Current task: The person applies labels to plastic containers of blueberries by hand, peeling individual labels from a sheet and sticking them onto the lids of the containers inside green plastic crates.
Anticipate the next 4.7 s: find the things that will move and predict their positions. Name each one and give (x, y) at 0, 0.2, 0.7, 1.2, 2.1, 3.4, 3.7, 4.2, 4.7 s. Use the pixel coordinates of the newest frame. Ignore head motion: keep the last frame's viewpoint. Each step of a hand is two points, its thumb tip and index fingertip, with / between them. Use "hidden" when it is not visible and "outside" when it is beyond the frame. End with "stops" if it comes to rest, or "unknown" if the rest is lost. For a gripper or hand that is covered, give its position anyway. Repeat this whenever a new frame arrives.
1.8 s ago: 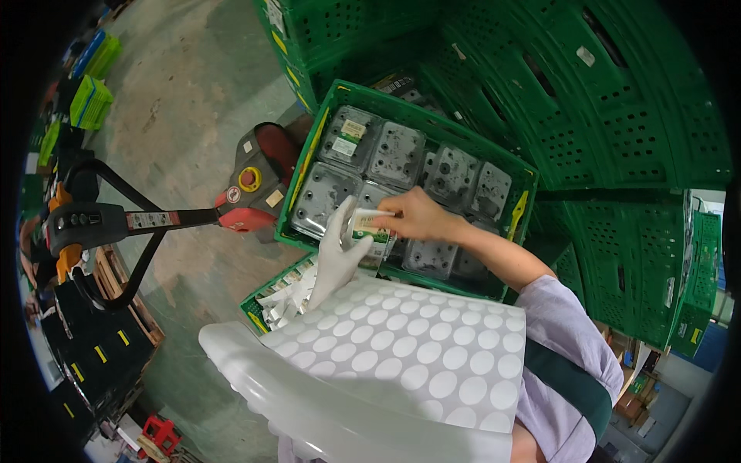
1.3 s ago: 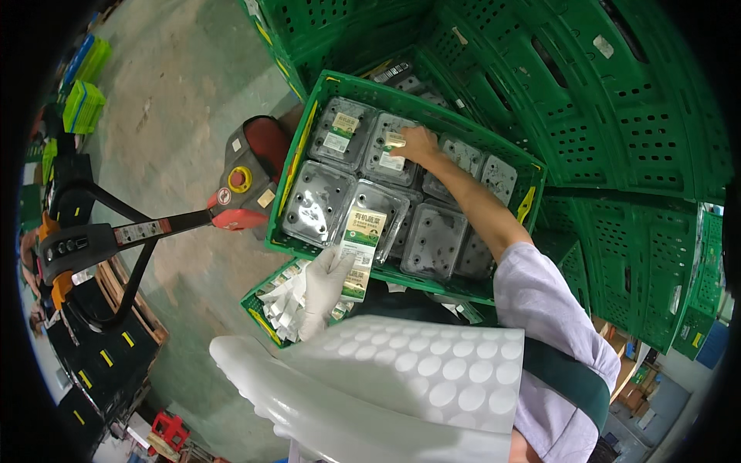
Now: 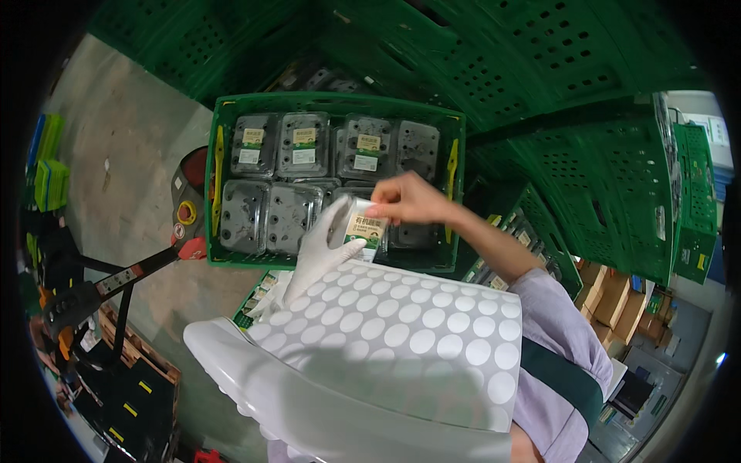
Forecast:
backing strip of product labels: (361, 245) (375, 246) (373, 245) (372, 252) (363, 251) (292, 314) (294, 304) (290, 277) (341, 286)
green and beige product label: (366, 229) (380, 233) (371, 239) (378, 228) (415, 153) stops
green and beige product label: hidden hidden hidden hidden (366, 230) (234, 222) stops
green and beige product label: hidden hidden hidden hidden hidden (293, 277) (296, 199) (288, 219) (285, 221)
green and beige product label: hidden hidden hidden hidden hidden hidden (294, 287) (293, 264) (342, 262)
left hand: (354, 236)/(347, 208) (377, 211)/(377, 202) (379, 217)/(368, 213) (377, 216)/(375, 214) (357, 239)/(353, 220) (283, 292)/(281, 283) (290, 322)/(292, 318) (280, 291)/(285, 284) (343, 279)/(333, 271)
right hand: (369, 212)/(375, 208) (386, 223)/(393, 222) (404, 164)/(409, 170) (389, 219)/(397, 220) (373, 227)/(376, 223) (287, 278)/(291, 272) (294, 201)/(306, 196) (282, 230)/(293, 209) (359, 242)/(364, 238)

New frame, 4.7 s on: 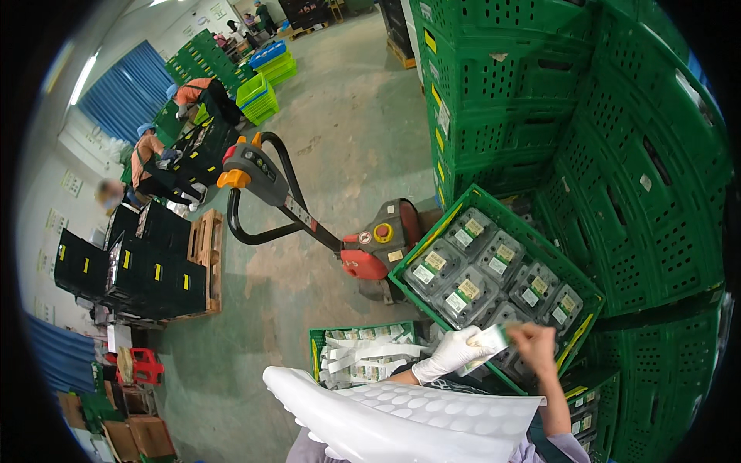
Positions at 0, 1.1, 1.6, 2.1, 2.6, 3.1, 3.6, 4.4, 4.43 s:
white sheet of small oval stickers: (405, 417) (405, 417) (405, 417) (405, 417) (405, 417) (405, 417) (428, 440) (511, 338) (513, 343)
backing strip of product labels: (480, 353) (473, 364) (489, 385) (492, 370) (525, 357) (473, 362) (391, 408) (470, 368) (474, 369)
green and beige product label: (490, 340) (507, 332) (509, 335) (509, 335) (509, 335) (509, 335) (509, 335) hidden hidden
green and beige product label: hidden (471, 362) (557, 342) (530, 357) (533, 356) stops
left hand: (489, 348)/(482, 340) (474, 357)/(484, 342) (486, 380)/(482, 378) (483, 363)/(482, 366) (505, 341)/(507, 347) (476, 372)/(537, 372) (337, 391)/(459, 347) (531, 315)/(533, 307) (534, 317)/(535, 311)
right hand: (515, 332)/(517, 332) (508, 333)/(522, 308) (558, 347)/(565, 346) (528, 357)/(542, 339) (534, 352)/(548, 350) (563, 376)/(575, 330) outside/(576, 443) (581, 357)/(588, 350) (581, 360)/(587, 355)

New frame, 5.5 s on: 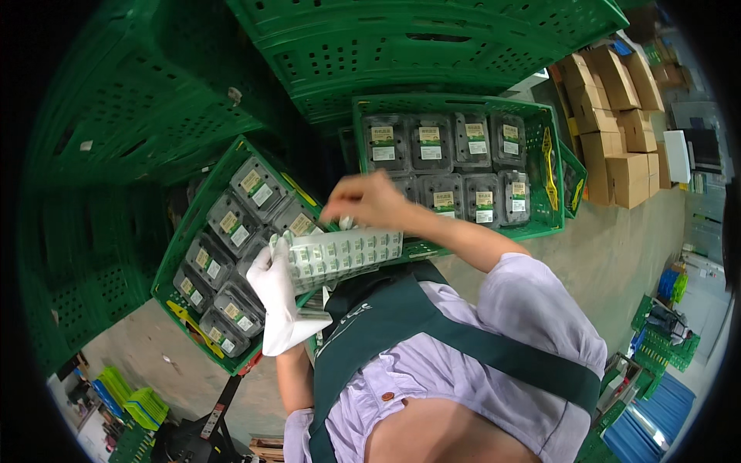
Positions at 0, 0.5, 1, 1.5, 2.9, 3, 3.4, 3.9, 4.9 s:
white sheet of small oval stickers: (342, 255) (336, 259) (336, 253) (343, 248) (368, 243) (370, 245) (379, 241) (406, 227) (333, 264)
backing strip of product labels: (295, 330) (296, 324) (300, 318) (310, 309) (339, 278) (338, 280) (341, 269) (343, 283) (313, 339)
left hand: (281, 241)/(287, 244) (277, 240)/(285, 250) (282, 234)/(291, 239) (293, 225)/(302, 231) (324, 190)/(331, 200) (322, 190)/(329, 200) (343, 185)/(348, 191) (378, 190)/(380, 178) (269, 253)/(276, 244)
right hand: (334, 206)/(339, 201) (392, 144)/(396, 145) (435, 143)/(442, 134) (461, 138)/(469, 133) (483, 135)/(488, 127) (494, 136)/(500, 132) (515, 138)/(513, 132) (435, 163)/(433, 151) (520, 199)/(522, 203)

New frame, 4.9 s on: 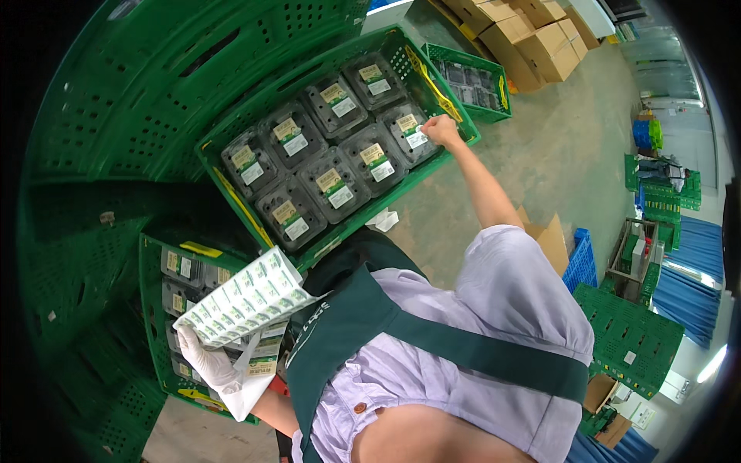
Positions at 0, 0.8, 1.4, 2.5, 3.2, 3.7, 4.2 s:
white sheet of small oval stickers: (247, 301) (271, 264) (273, 267) (299, 242) (308, 253) (254, 308) (256, 324)
backing strip of product labels: (255, 376) (276, 351) (279, 355) (295, 340) (293, 336) (275, 385) (289, 397)
left hand: (181, 325)/(187, 313) (198, 292)/(206, 281) (203, 299)/(210, 289) (242, 274)/(237, 275) (248, 268)/(243, 267) (209, 343)/(211, 345) (219, 368)/(221, 368)
right hand: (420, 130)/(425, 132) (378, 159)/(385, 151) (382, 155)/(391, 141) (310, 185)/(332, 184) (303, 226)/(307, 210) (345, 182)/(347, 178) (313, 201)/(315, 194)

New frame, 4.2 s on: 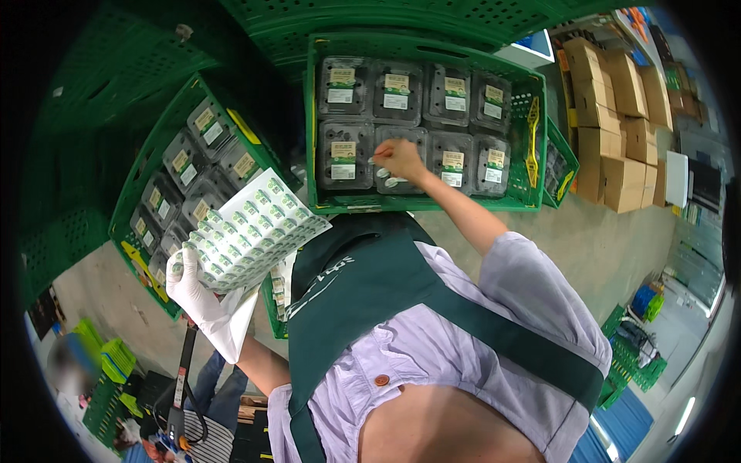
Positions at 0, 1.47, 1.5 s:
white sheet of small oval stickers: (252, 231) (210, 305) (211, 305)
backing strip of product labels: (237, 322) (233, 365) (233, 364)
left hand: (186, 250)/(187, 252) (186, 334)/(188, 334) (188, 336)/(190, 335)
right hand: (374, 158)/(379, 154) (222, 118)/(221, 107) (221, 116)/(220, 107)

